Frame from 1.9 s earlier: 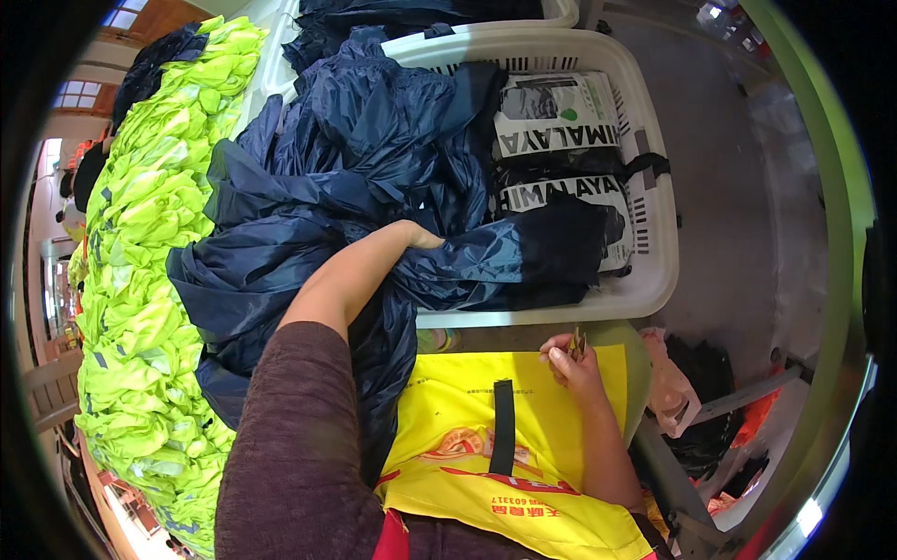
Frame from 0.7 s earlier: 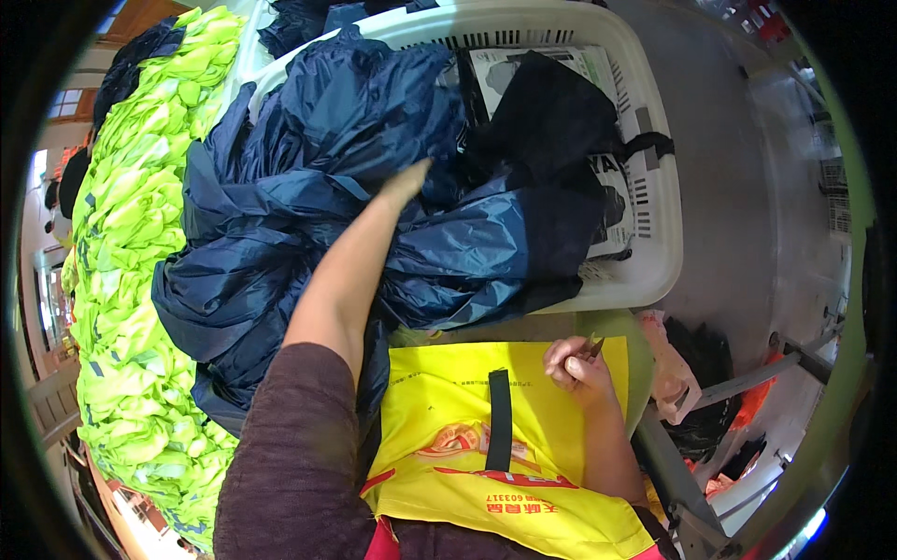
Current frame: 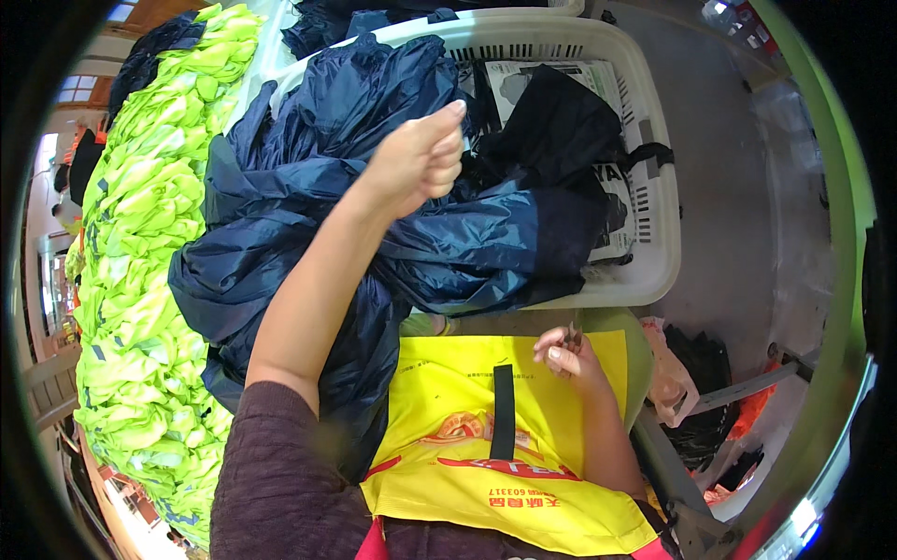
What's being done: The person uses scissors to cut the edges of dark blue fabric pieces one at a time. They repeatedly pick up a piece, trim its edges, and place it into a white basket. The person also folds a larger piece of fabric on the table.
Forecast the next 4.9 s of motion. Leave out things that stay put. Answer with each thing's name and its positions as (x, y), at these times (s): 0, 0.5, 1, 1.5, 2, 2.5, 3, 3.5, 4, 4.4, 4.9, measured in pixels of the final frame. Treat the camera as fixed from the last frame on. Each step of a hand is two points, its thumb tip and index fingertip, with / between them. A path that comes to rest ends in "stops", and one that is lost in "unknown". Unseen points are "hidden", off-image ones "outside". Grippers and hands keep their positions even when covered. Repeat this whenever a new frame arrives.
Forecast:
small thread snips: (572, 337) (582, 330) (593, 326) (616, 358) (644, 403) (678, 465) (642, 512) (611, 489) (569, 513) (580, 511) (492, 555)
dark blue fabric piece: (505, 249) (505, 249) (490, 246) (595, 333) (603, 480) (533, 484) (531, 472) (494, 477) (502, 484) (508, 486) (476, 483)
left hand: (456, 107)/(430, 155) (196, 185)/(219, 203) (546, 242)/(540, 216) (467, 351)/(474, 329) (550, 502)/(584, 509) (453, 535)/(460, 554) (503, 557)/(498, 541) (409, 490)/(431, 491) (444, 508)/(461, 480) (469, 505)/(485, 487) (473, 511)/(487, 509)
right hand: (550, 352)/(540, 347) (563, 339)/(553, 335) (570, 329)/(562, 326) (688, 304)/(657, 291) (662, 425)/(613, 425) (648, 469)/(642, 448) (623, 499)/(599, 486) (567, 492)/(575, 480) (529, 522)/(524, 504) (540, 518)/(543, 497) (492, 538)/(489, 547)

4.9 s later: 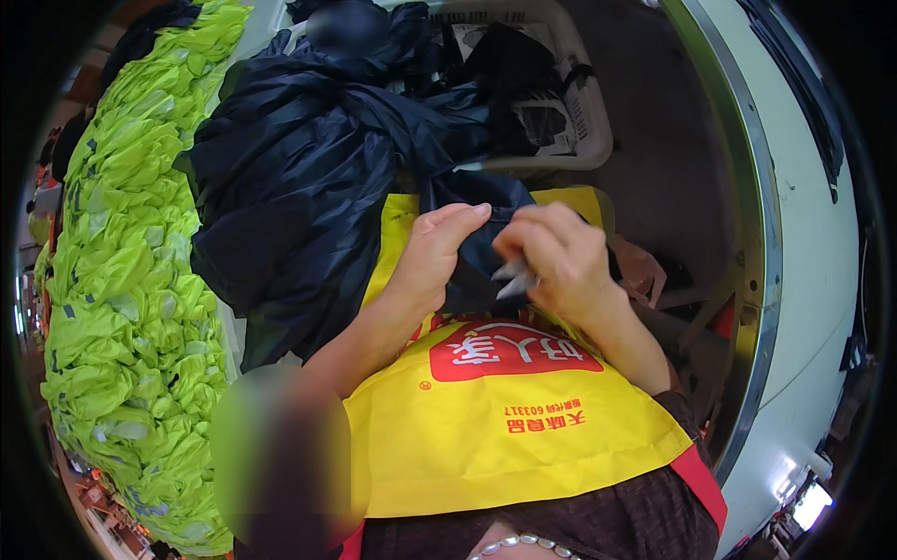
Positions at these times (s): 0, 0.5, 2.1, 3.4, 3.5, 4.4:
small thread snips: (514, 277) (558, 226) (568, 177) hidden hidden (636, 173)
dark blue fabric piece: (476, 245) (508, 245) (295, 189) hidden hidden hidden
dark blue fabric piece: hidden hidden (464, 123) (600, 211) (600, 206) (513, 219)
left hand: (483, 207)/(495, 215) (484, 204)/(502, 215) (224, 176)/(217, 168) (619, 280)/(596, 183) (641, 262)/(602, 181) (446, 170)/(446, 163)
right hand: (508, 250)/(509, 243) (571, 238)/(562, 213) (572, 180)/(556, 182) (602, 149)/(586, 136) (588, 146)/(572, 139) (622, 206)/(616, 170)

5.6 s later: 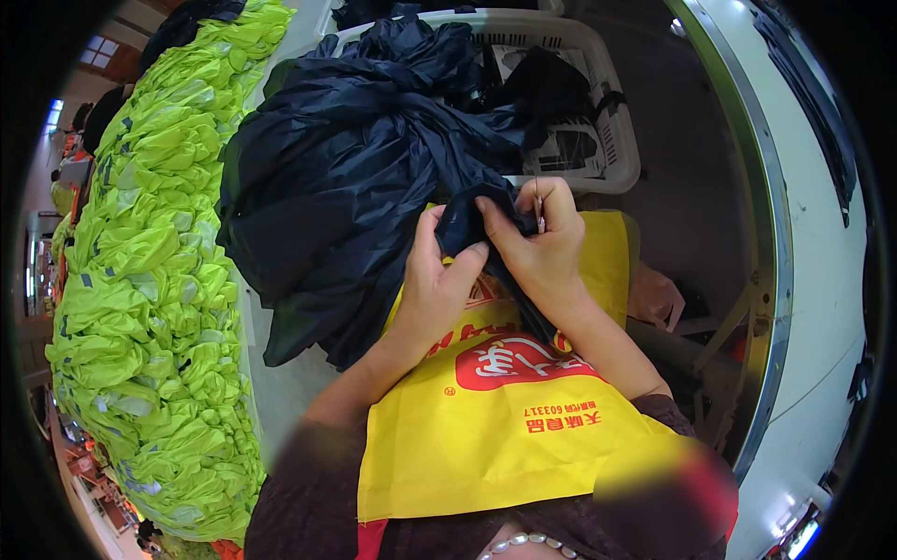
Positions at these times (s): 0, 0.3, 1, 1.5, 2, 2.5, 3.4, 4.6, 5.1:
small thread snips: (538, 210) (567, 197) (607, 204) (571, 234) (576, 299) (567, 241) (561, 244) (578, 246) (624, 198)
dark blue fabric piece: (474, 227) (493, 269) (535, 280) (538, 287) (544, 257) (548, 279) (552, 286) (555, 291) (322, 218)
left hand: (478, 240)/(465, 209) (438, 205)/(456, 199) (491, 232)/(505, 234) (506, 228)/(516, 236) (515, 228)/(527, 230) (516, 226)/(529, 230) (522, 228)/(536, 235) (531, 246)/(536, 254) (149, 246)/(151, 235)
right hand: (489, 203)/(520, 200) (533, 219)/(530, 222) (579, 215)/(572, 214) (540, 245)/(551, 228) (556, 323)/(556, 301) (569, 259)/(588, 235) (562, 263)/(574, 240) (555, 245)/(560, 226) (607, 198)/(598, 211)

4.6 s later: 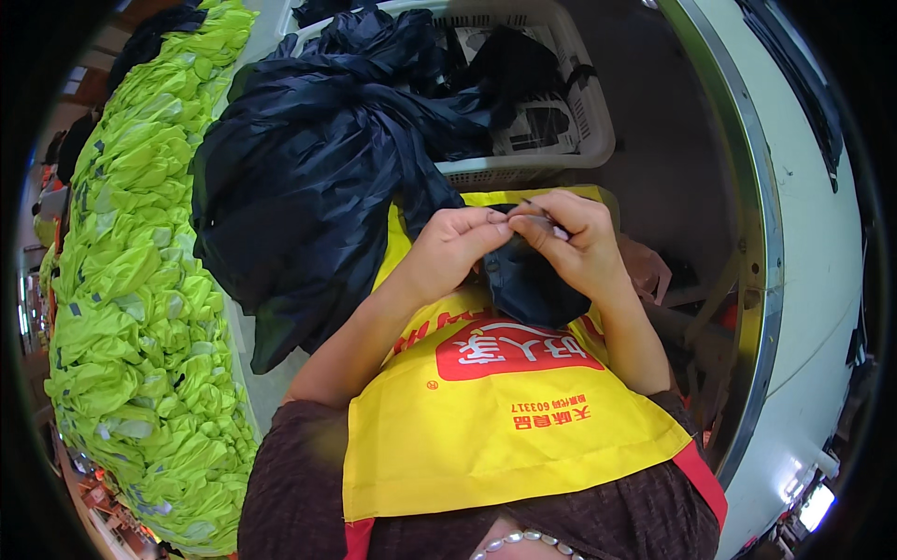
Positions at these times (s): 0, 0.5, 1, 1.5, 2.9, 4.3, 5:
small thread snips: (549, 224) (598, 171) (565, 170) (540, 167) (591, 190) (566, 222) (546, 242)
dark blue fabric piece: (530, 273) (289, 218) hidden hidden hidden hidden hidden
dark blue fabric piece: hidden (444, 121) (444, 121) (444, 121) (513, 175) (488, 189) (464, 235)
left hand: (501, 228)/(508, 236) (128, 264)/(129, 254) (673, 475)/(699, 416) (735, 518)/(748, 510) (428, 118)/(482, 110) (436, 173)/(440, 158) (401, 217)/(392, 198)
right hand: (525, 226)/(530, 205) (580, 172)/(571, 187) (550, 177)/(549, 187) (526, 171)/(520, 178) (603, 176)/(570, 178) (540, 225)/(539, 221) (525, 251)/(526, 242)

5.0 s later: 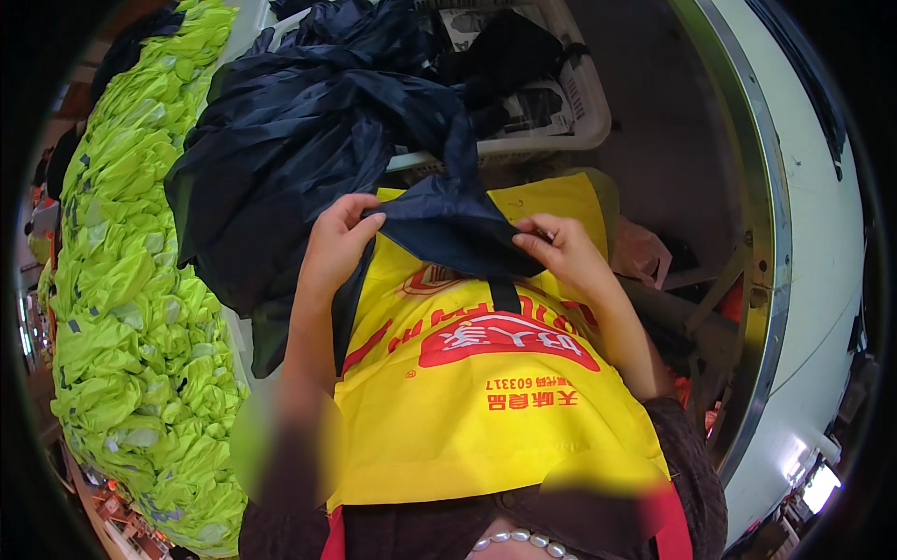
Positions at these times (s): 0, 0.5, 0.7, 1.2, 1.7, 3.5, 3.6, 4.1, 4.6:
small thread snips: (541, 231) (571, 223) (574, 204) (559, 221) (605, 207) (576, 173) (566, 172) (577, 183) (553, 160)
dark blue fabric piece: (455, 224) (477, 226) (485, 245) (492, 245) (514, 234) (151, 108) (205, 123) hidden hidden
left hand: (385, 213)/(375, 193) (494, 201)/(496, 209) (499, 200)/(506, 210) (503, 197)/(515, 207) (502, 195)/(520, 205) (52, 243)/(55, 224) (68, 279)/(71, 271) (479, 101)/(483, 81) (492, 94)/(495, 83)
right hand: (518, 241)/(520, 231) (541, 240)/(543, 227) (549, 218)/(552, 202) (530, 221)/(533, 198) (606, 216)/(595, 200) (553, 170)/(559, 174) (548, 175)/(553, 180) (565, 187)/(568, 181) (566, 149)/(551, 153)

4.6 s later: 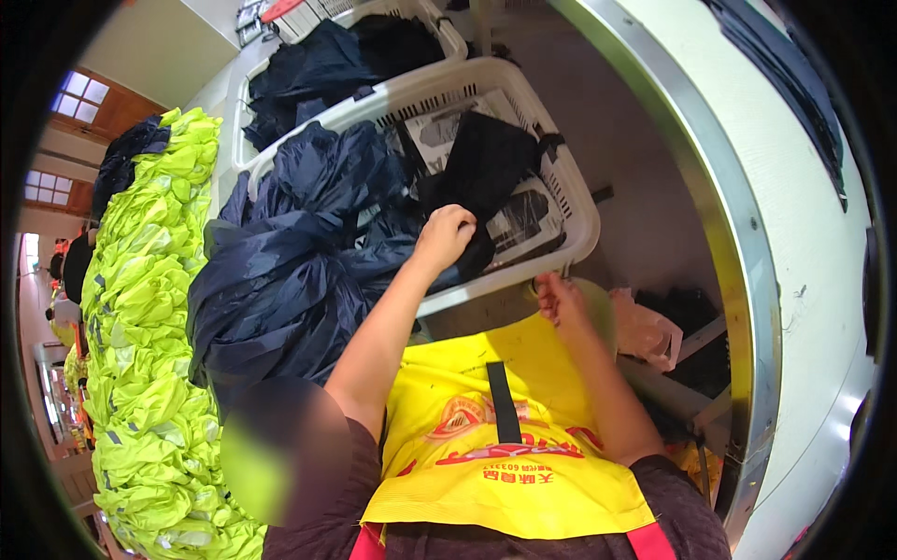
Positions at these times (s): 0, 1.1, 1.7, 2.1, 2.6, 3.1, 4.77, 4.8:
small thread snips: (542, 291) hidden (587, 476) (558, 437) (566, 389) (583, 403) (543, 440) (541, 440)
dark blue fabric piece: (484, 168) (546, 261) (542, 398) (510, 416) (497, 394) (493, 452) (510, 452) (511, 452)
left hand: (471, 230)/(471, 215) (505, 370)/(521, 351) (458, 379)/(476, 379) (525, 497)/(469, 447) (532, 448)/(505, 404) (447, 436)/(470, 436) (491, 430)/(510, 431) (493, 430)/(512, 431)
right hand: (554, 277)/(540, 283) (541, 257)/(526, 243) (600, 440)/(589, 443) (547, 430)/(555, 430) (524, 401)/(526, 389) (548, 430)/(548, 424) (549, 455)/(557, 428) (547, 455)/(556, 428)

